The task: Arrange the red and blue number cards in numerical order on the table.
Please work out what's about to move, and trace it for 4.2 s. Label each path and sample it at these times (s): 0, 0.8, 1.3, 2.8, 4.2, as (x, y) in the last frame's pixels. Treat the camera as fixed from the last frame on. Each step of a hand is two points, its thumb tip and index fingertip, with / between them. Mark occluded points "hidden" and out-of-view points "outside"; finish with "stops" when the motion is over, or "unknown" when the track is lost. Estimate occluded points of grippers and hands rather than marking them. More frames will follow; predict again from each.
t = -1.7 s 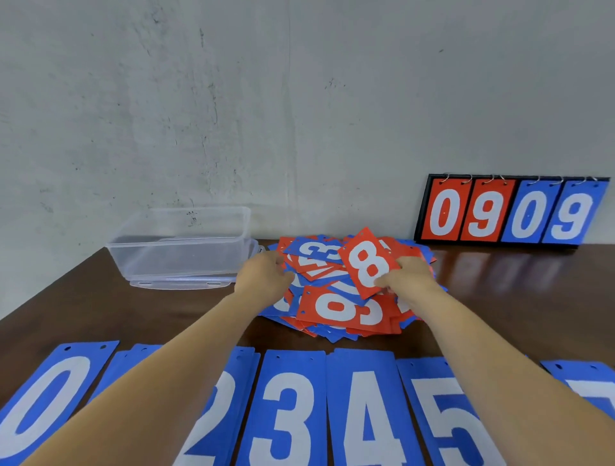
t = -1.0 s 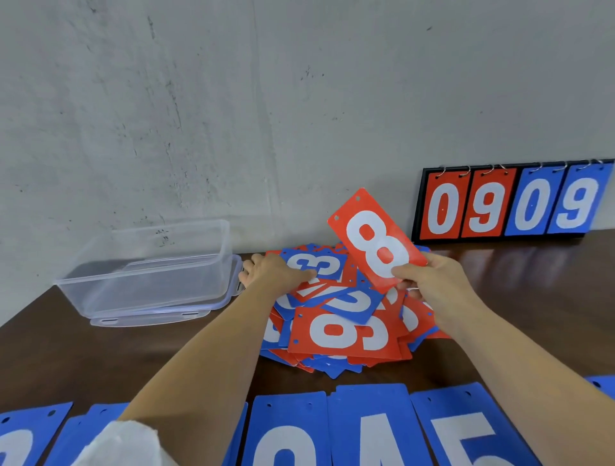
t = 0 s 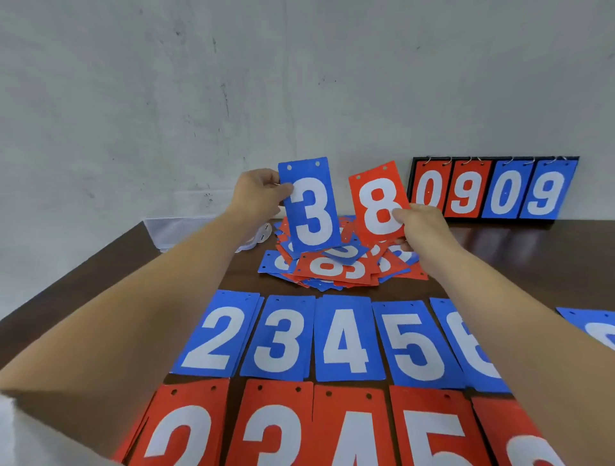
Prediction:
red number 8 card: (380, 204) (399, 321) (478, 434) outside hidden
blue number 3 card: (309, 207) (278, 317) (279, 333) stops
left hand: (289, 186)/(288, 189) (266, 286)/(262, 289) (272, 308)/(263, 280) outside (300, 266)/(292, 245)
right hand: (393, 208)/(389, 210) (408, 291)/(405, 292) (460, 358)/(462, 353) outside (367, 253)/(378, 252)

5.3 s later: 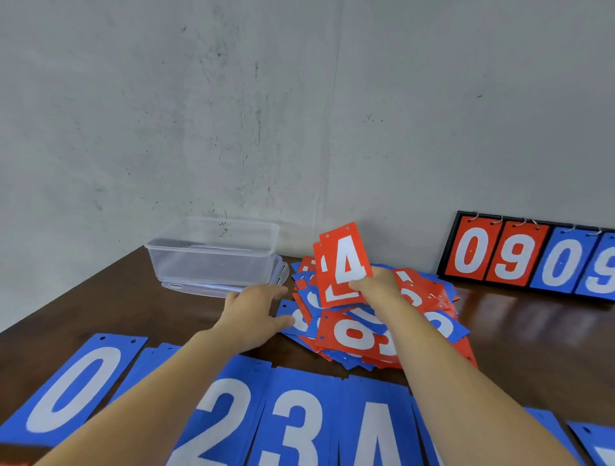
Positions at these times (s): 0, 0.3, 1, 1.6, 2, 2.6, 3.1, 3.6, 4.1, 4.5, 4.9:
red number 4 card: (347, 258) (370, 254) (404, 319) (451, 412) outside outside outside outside stops
red number 2 card: (327, 282) (349, 280) (356, 315) (319, 380) (214, 454) outside outside outside stops
left hand: (295, 313)/(287, 283) (322, 312)/(310, 284) (354, 336)/(360, 346) (297, 412)/(298, 432) outside outside outside outside/(271, 406) (282, 330)/(275, 313) (294, 310)/(287, 284) (294, 314)/(288, 288)
right hand: (351, 282)/(353, 273) (370, 287)/(372, 277) (410, 323)/(412, 317) (479, 410)/(465, 417) outside outside outside outside/(466, 465) (400, 318)/(417, 339) (353, 282)/(396, 279) (375, 292)/(389, 283)

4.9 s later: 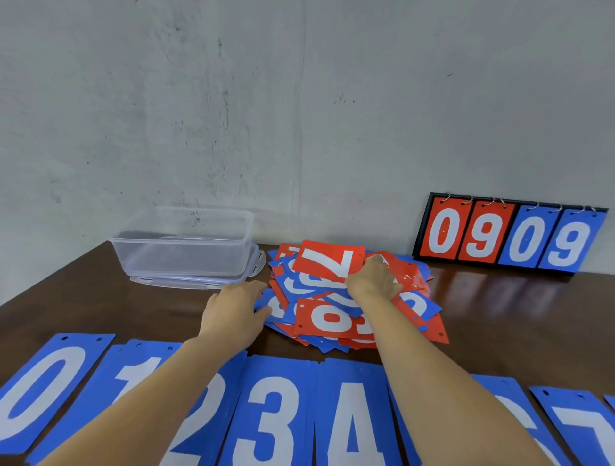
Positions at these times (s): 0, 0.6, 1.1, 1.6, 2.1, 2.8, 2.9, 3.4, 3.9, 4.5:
red number 7 card: (329, 262) (380, 224) (354, 298) (339, 307) (398, 356) outside outside outside outside outside
blue number 9 card: (317, 282) (351, 255) (376, 355) (394, 315) (479, 355) outside outside outside outside outside
left hand: (269, 301)/(264, 276) (275, 273)/(268, 256) (333, 275)/(327, 259) (341, 300)/(345, 295) (385, 346)/(387, 331) outside outside outside outside outside
right hand: (352, 276)/(365, 266) (392, 256)/(394, 256) (399, 302)/(401, 304) (387, 326)/(379, 314) (501, 366)/(490, 360) outside outside outside outside outside

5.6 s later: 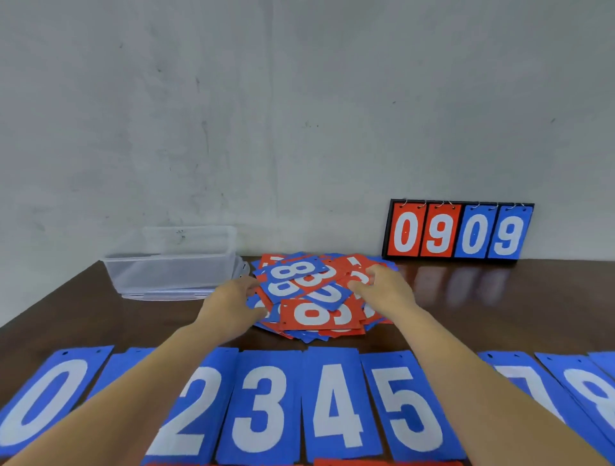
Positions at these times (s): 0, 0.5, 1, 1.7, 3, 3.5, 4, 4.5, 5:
blue number 8 card: (292, 270) (292, 270) (324, 256) (311, 277) outside outside outside outside (611, 401)
red number 3 card: (313, 278) (313, 278) (308, 278) (309, 331) (611, 414) outside outside outside outside
left hand: (267, 309)/(257, 281) (267, 302)/(260, 278) (268, 297)/(262, 272) (299, 279)/(300, 283) (549, 378)/(552, 382) outside outside outside outside/(570, 429)
right hand: (350, 280)/(366, 274) (303, 264)/(343, 258) (342, 259)/(345, 250) (328, 262)/(335, 254) outside outside outside outside (606, 387)/(587, 356)

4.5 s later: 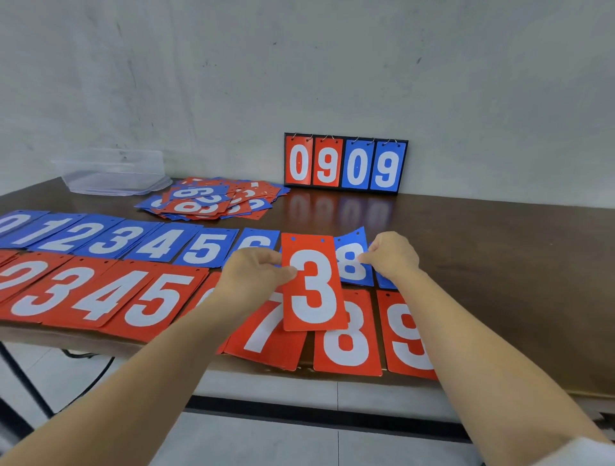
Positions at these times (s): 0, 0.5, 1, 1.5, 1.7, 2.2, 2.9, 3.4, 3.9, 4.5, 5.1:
red number 3 card: (312, 282) (274, 264) (172, 230) (26, 220) (35, 247) (86, 296) (87, 290) stops
blue number 6 card: (188, 192) (188, 192) (188, 192) (188, 192) (188, 192) (188, 192) (188, 192) (188, 192) (202, 188) (170, 163) (192, 173)
blue number 4 card: hidden hidden hidden hidden hidden hidden hidden hidden (189, 200) (156, 157) (147, 165)
left hand: (296, 264)/(283, 251) (256, 248)/(245, 238) (146, 215)/(150, 212) outside/(7, 208) (8, 235)/outside (61, 270)/(62, 261) (132, 207)/(126, 204) (132, 203)/(130, 199) (139, 197)/(138, 194) (158, 164)/(161, 166) (141, 168)/(144, 167)
right hand: (358, 256)/(373, 259) (324, 241)/(332, 228) (230, 212)/(239, 201) (173, 202)/(183, 196) (161, 203)/(173, 196) (169, 207)/(178, 200) (205, 197)/(215, 203) (190, 187)/(233, 187) (221, 194)/(228, 187) (183, 152)/(189, 157) (195, 166)/(195, 164)

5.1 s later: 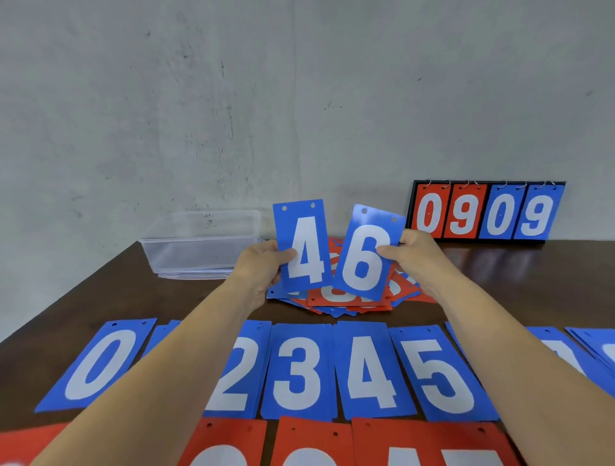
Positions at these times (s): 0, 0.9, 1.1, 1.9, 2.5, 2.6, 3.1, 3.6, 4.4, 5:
blue number 6 card: (368, 253) (429, 299) (470, 311) (481, 358) (488, 355) (488, 355) (488, 355) (488, 355) hidden hidden
blue number 4 card: (303, 246) (332, 313) (360, 333) (362, 362) (366, 367) stops
red number 1 card: hidden hidden (316, 260) (316, 260) (316, 260) (316, 260) (316, 260) (316, 260) (339, 234) (363, 274)
red number 0 card: hidden hidden hidden (335, 266) (335, 266) (335, 266) (335, 266) (335, 266) (315, 267) (317, 266)
left hand: (292, 250)/(295, 247) (320, 314)/(313, 317) (346, 331)/(336, 335) (359, 356)/(328, 320) (333, 320)/(315, 300) (324, 308)/(306, 290) (300, 277)/(287, 263) (286, 282)/(275, 265) (317, 233)/(316, 237) (311, 266)/(317, 273)
right hand: (376, 245)/(376, 241) (437, 281)/(441, 286) (475, 296)/(481, 299) (502, 348)/(535, 354) (447, 310)/(459, 319) (431, 300)/(442, 309) (341, 256)/(366, 268) (333, 254)/(365, 245) (355, 224)/(352, 199) (378, 272)/(377, 272)

